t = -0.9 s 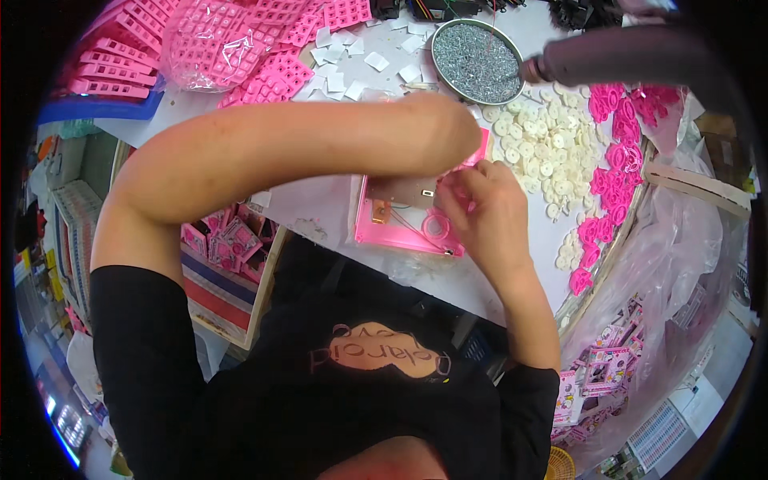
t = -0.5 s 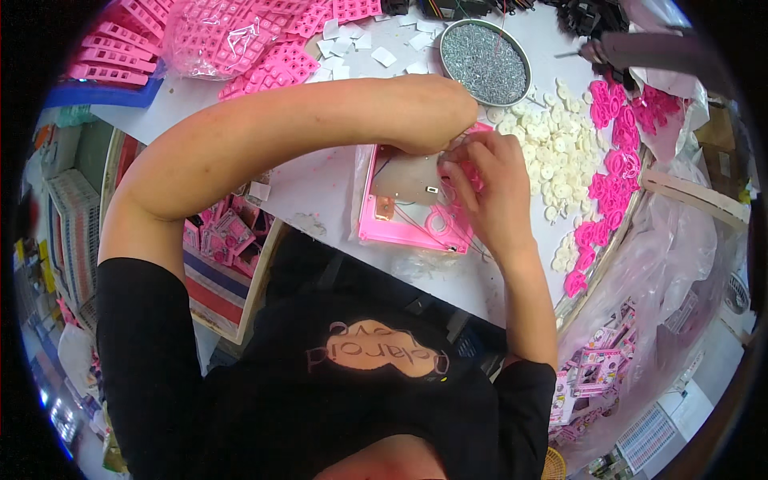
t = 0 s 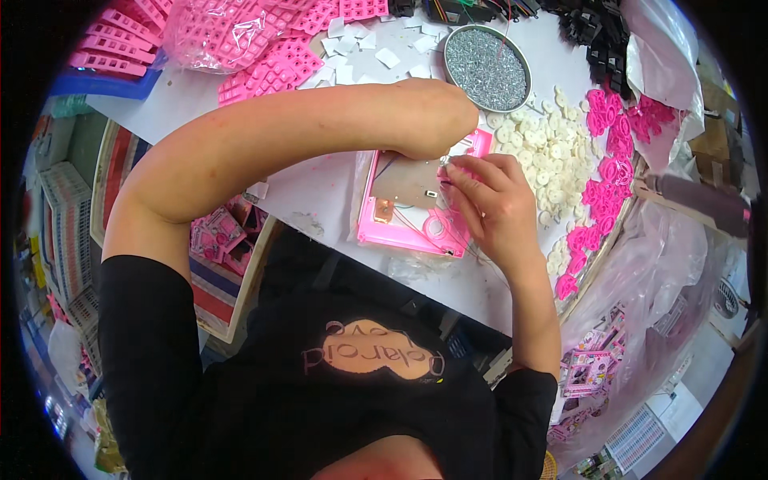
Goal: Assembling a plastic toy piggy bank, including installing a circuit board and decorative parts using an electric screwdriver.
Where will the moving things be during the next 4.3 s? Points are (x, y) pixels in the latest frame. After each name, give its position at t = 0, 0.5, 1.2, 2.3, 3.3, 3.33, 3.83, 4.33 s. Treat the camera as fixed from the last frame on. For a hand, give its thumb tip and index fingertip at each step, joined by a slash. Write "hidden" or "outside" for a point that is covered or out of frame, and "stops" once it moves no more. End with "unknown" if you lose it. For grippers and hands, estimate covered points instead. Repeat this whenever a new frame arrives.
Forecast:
black plastic mechanism housing: hidden hidden hidden hidden (546, 50) (552, 69) (416, 163) (438, 166)
left hand: (432, 143)/(429, 136) (435, 146)/(434, 138) (442, 134)/(439, 119) (428, 133)/(429, 126) (401, 131)/(404, 124) (400, 130)/(403, 123) (406, 129)/(406, 123) (417, 138)/(415, 130)
right hand: (454, 189)/(451, 172) (448, 189)/(448, 157) (446, 192)/(449, 155) (449, 155)/(451, 133) (553, 66)/(568, 63) (562, 85)/(574, 80) (435, 195)/(433, 150) (455, 199)/(461, 154)

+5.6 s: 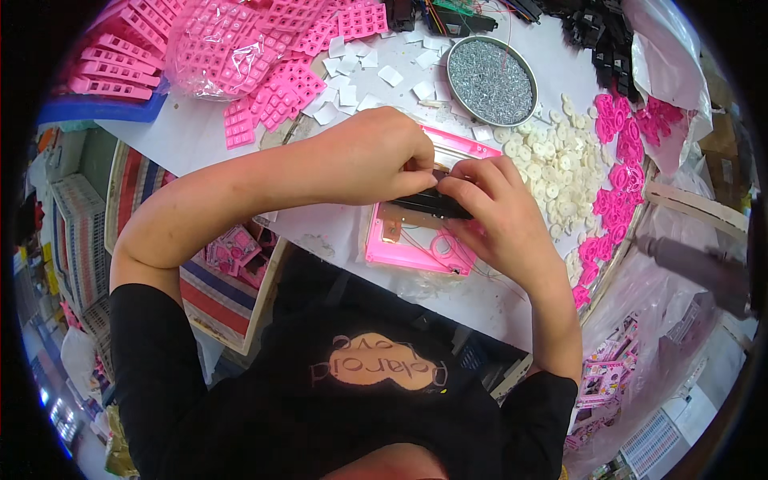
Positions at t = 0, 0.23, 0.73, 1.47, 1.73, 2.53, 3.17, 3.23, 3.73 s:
black plastic mechanism housing: (432, 202) (428, 200) (422, 198) (434, 194) (434, 194) (450, 208) (426, 200) (424, 200) (433, 196)
grey electric screwdriver: (702, 269) (702, 269) (702, 269) (699, 133) (687, 204) (696, 159) stops
left hand: (419, 180)/(412, 172) (424, 176)/(417, 167) (427, 179)/(418, 169) (483, 77)/(469, 68) (421, 132)/(410, 121) (414, 193)/(410, 179) (430, 178)/(420, 168) stops
right hand: (458, 220)/(445, 185) (457, 219)/(443, 187) (450, 227)/(445, 185) (679, 113)/(698, 107) (578, 204)/(660, 202) (455, 221)/(448, 184) (456, 225)/(446, 189) (454, 226)/(448, 188) (515, 241)/(519, 191)

